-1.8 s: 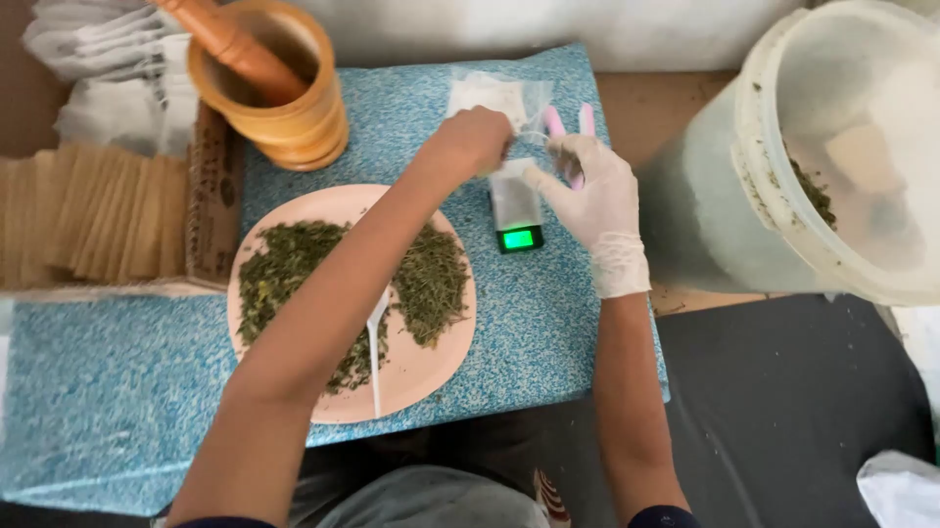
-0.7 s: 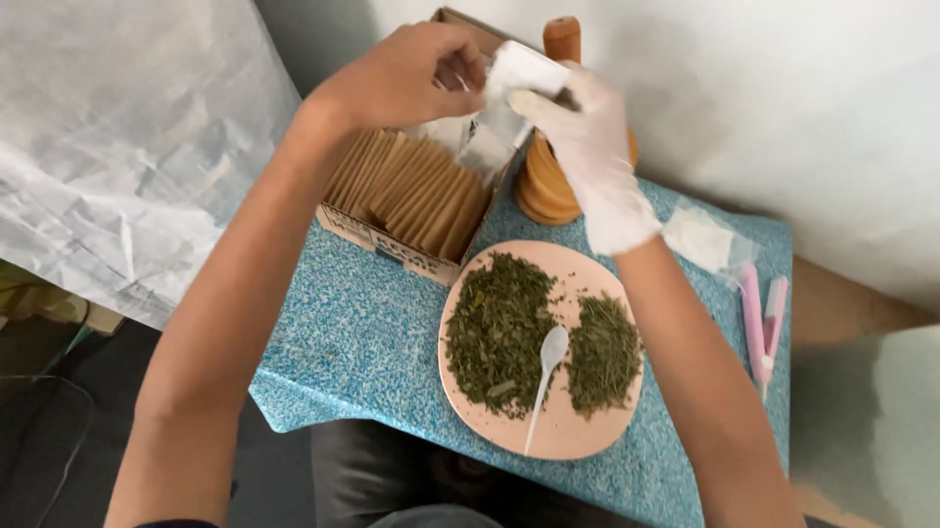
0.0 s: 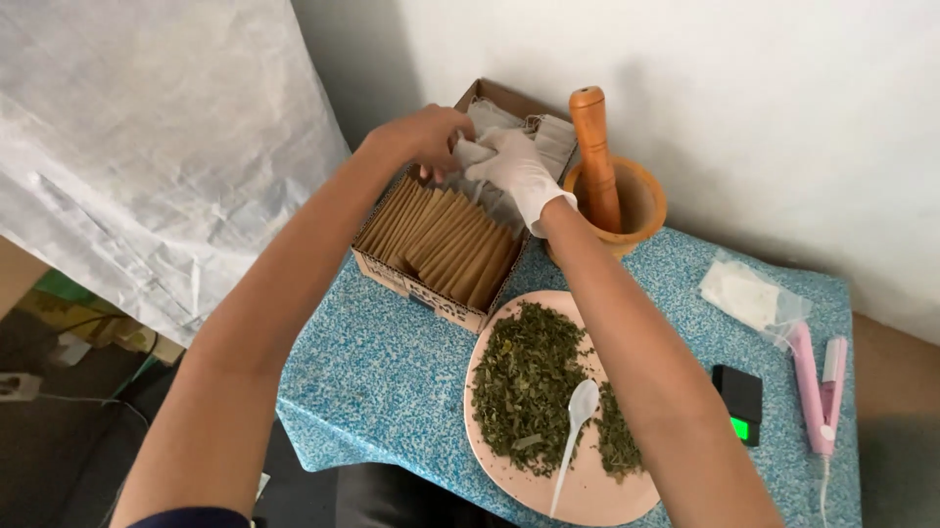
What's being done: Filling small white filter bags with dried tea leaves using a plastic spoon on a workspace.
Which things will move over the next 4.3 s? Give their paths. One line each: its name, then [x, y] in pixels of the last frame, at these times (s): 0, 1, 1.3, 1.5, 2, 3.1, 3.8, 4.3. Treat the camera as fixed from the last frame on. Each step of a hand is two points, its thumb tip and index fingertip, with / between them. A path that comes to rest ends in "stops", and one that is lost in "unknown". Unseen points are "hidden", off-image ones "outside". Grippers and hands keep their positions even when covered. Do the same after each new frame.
left hand: [450, 170]/[471, 141] [443, 143]/[446, 152] [443, 144]/[447, 151] [450, 146]/[453, 147] [506, 187]/[589, 101] unknown
right hand: [456, 176]/[471, 150] [459, 182]/[457, 174] [457, 169]/[462, 164] [456, 169]/[459, 146] [448, 194]/[492, 183] [764, 374]/[795, 330] [803, 323]/[805, 325] [785, 307]/[793, 304]

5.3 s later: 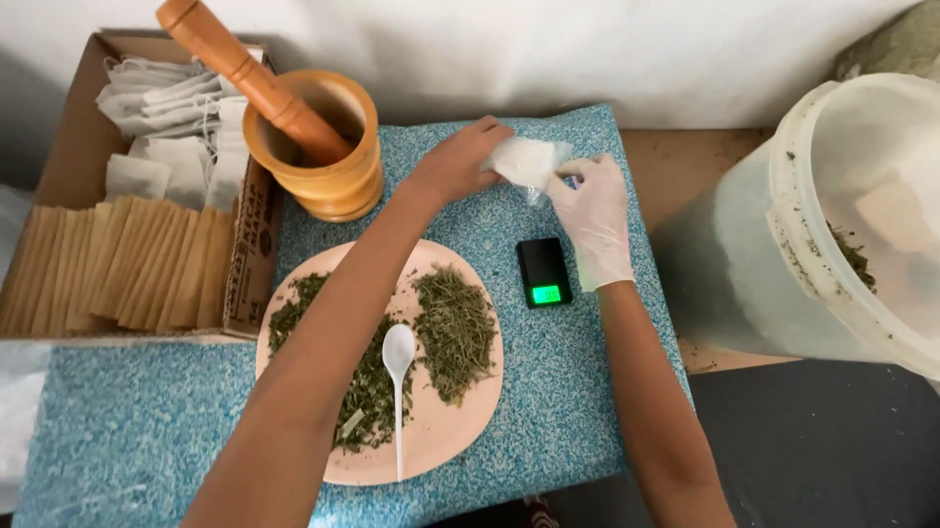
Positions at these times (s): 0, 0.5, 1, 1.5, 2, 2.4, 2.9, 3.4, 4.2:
white drawstring filter bag: hidden [547, 149] [381, 283] [320, 344] [322, 345] [325, 346] [340, 347] [328, 360] [359, 359]
left hand: [504, 176]/[513, 142] [510, 154]/[506, 145] [362, 326]/[366, 321] [347, 366]/[332, 359] [338, 365]/[323, 346] [353, 368]/[338, 349] [365, 374]/[362, 356] [365, 369]/[372, 348] [307, 367]/[310, 359]
right hand: [551, 178]/[556, 178] [562, 174]/[564, 192] [385, 321]/[382, 320] [354, 364]/[341, 340] [372, 351]/[367, 331] [374, 360]/[359, 326] [389, 345]/[373, 318] [378, 348]/[373, 316] [366, 360]/[373, 336]

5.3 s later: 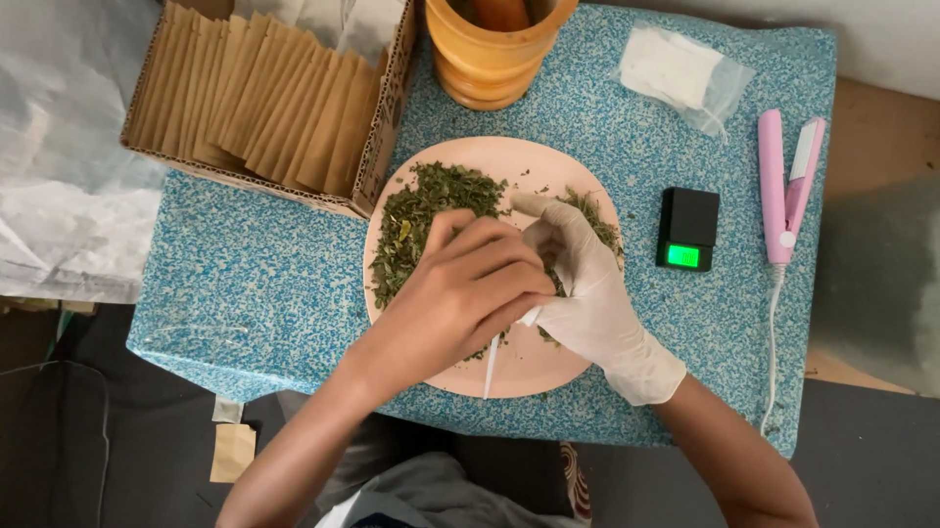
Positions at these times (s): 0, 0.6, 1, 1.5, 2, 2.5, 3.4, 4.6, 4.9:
white drawstring filter bag: [532, 312] [498, 262] [551, 294] [558, 295] [518, 281] [503, 275] [411, 279] [420, 272] [422, 269]
white plastic spoon: [492, 355] [492, 355] [492, 355] [492, 355] [492, 355] [492, 355] [497, 314] [517, 180] [528, 185]
left hand: [550, 295]/[543, 293] [561, 303]/[556, 299] [545, 304]/[568, 269] [539, 263]/[569, 256] [506, 283]/[520, 237] [508, 290]/[504, 241] [416, 299]/[408, 249] [426, 290]/[417, 237] [434, 286]/[413, 235]
right hand: [512, 289]/[518, 204] [512, 273]/[513, 216] [514, 280]/[522, 208] [517, 272]/[509, 208] [523, 272]/[510, 220] [519, 265]/[505, 215] [512, 366]/[482, 362] [563, 172]/[567, 143] [577, 171]/[581, 148]

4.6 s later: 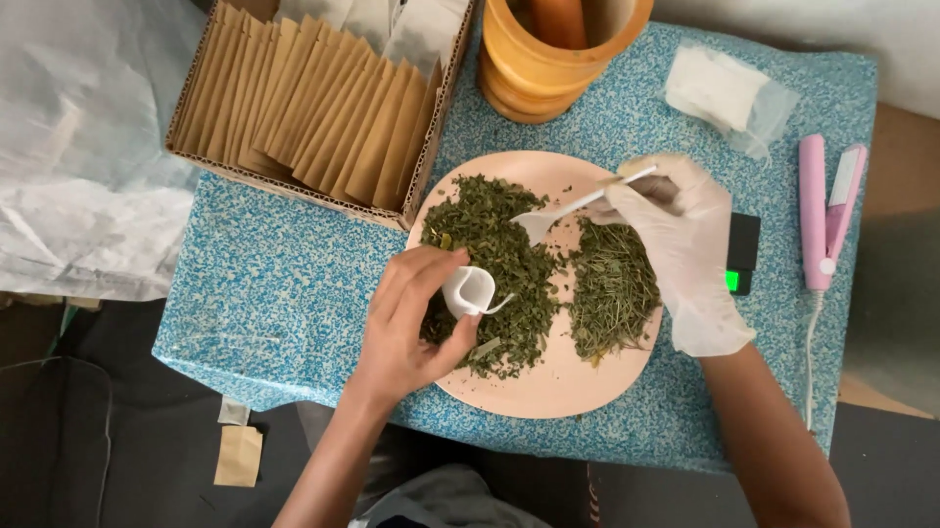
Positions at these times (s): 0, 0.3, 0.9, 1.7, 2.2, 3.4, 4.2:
white drawstring filter bag: [467, 292] [469, 289] [473, 288] [477, 301] [500, 310] [485, 308] [488, 306]
white plastic spoon: [579, 204] [591, 211] [606, 233] [581, 278] [564, 319] [651, 220] [596, 227]
left hand: [471, 310]/[466, 256] [479, 306]/[462, 254] [484, 310]/[469, 256] [499, 322]/[480, 264] [512, 325]/[502, 281] [491, 330]/[483, 277] [488, 321]/[481, 275]
right hand: [611, 193]/[618, 164] [626, 193]/[632, 170] [656, 201]/[665, 186] [613, 259]/[635, 248] [568, 308]/[587, 303] [691, 191]/[709, 167] [622, 201]/[628, 174]

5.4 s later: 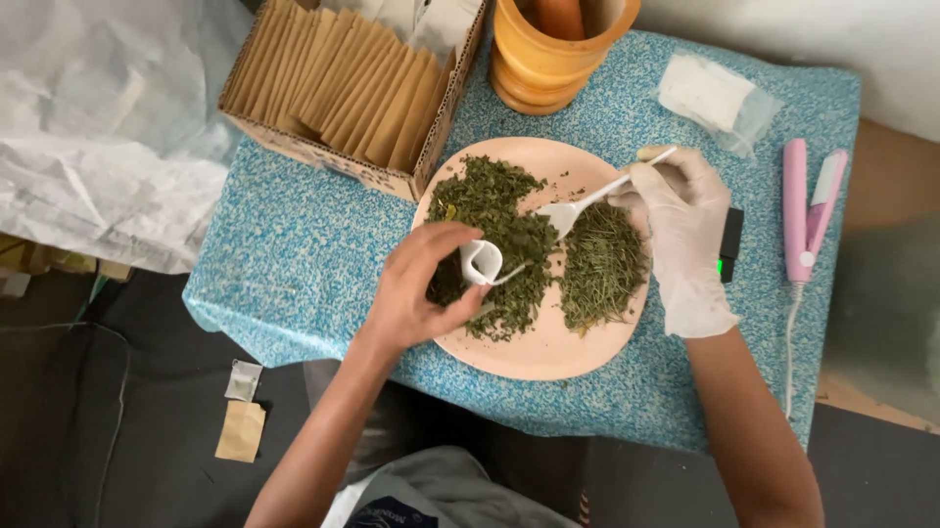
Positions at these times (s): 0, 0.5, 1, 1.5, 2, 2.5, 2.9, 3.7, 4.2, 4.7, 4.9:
white plastic spoon: [599, 194] [592, 196] [587, 194] [595, 196] [590, 201] [588, 200] [591, 199] [582, 231] [563, 240] [514, 247] [598, 220]
left hand: [484, 286]/[477, 236] [488, 286]/[476, 236] [490, 286]/[479, 237] [487, 286]/[476, 237] [489, 287]/[480, 240] [486, 282]/[476, 233] [484, 282]/[473, 229] [489, 288]/[479, 232] [500, 292]/[480, 233] [489, 277]/[471, 227] [481, 275]/[469, 219]
right hand: [633, 170]/[639, 153] [624, 173]/[630, 157] [614, 177]/[621, 161] [627, 173]/[633, 156] [622, 181]/[626, 166] [619, 179]/[625, 167] [632, 177]/[638, 161] [633, 206]/[640, 198] [590, 225]/[597, 223] [527, 250]/[528, 235] [657, 190]/[632, 196]

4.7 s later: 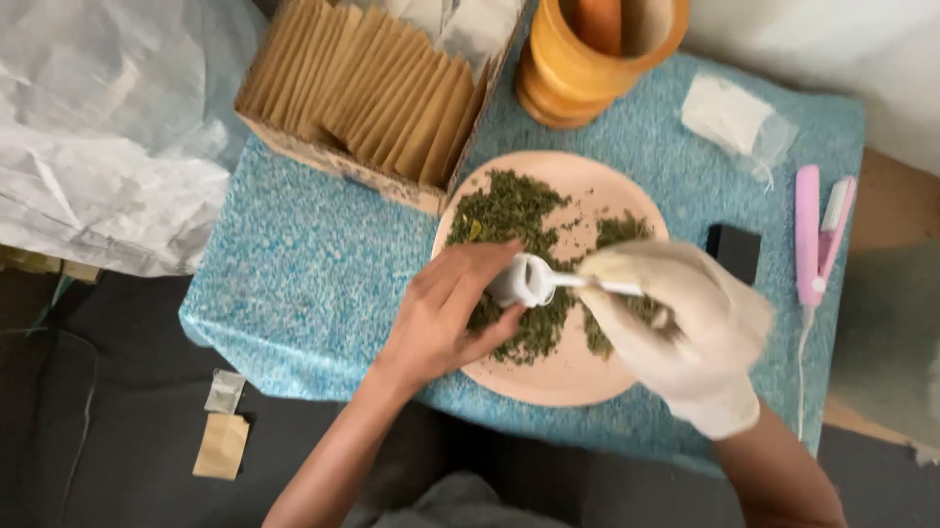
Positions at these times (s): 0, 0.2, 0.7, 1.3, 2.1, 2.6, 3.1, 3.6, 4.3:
white drawstring filter bag: [519, 282] [519, 274] [521, 232] [520, 257] [507, 261] [504, 262] [495, 262] [497, 265] [516, 267]
white plastic spoon: [576, 280] [661, 255] [647, 149] [605, 171] [612, 193] [619, 202] [617, 211] [614, 243] [588, 257]
left hand: [528, 303]/[516, 252] [520, 300]/[511, 242] [517, 259]/[511, 195] [511, 285]/[521, 223] [509, 287]/[501, 223] [505, 286]/[499, 215] [505, 294]/[493, 224] [510, 293]/[502, 226] [517, 294]/[519, 236]
right hand: [586, 284]/[595, 271] [724, 227]/[705, 235] [694, 130]/[692, 118] [635, 156]/[631, 141] [651, 155]/[650, 142] [672, 160]/[674, 144] [662, 189]/[667, 175] [641, 230]/[660, 224] [599, 263]/[618, 244]

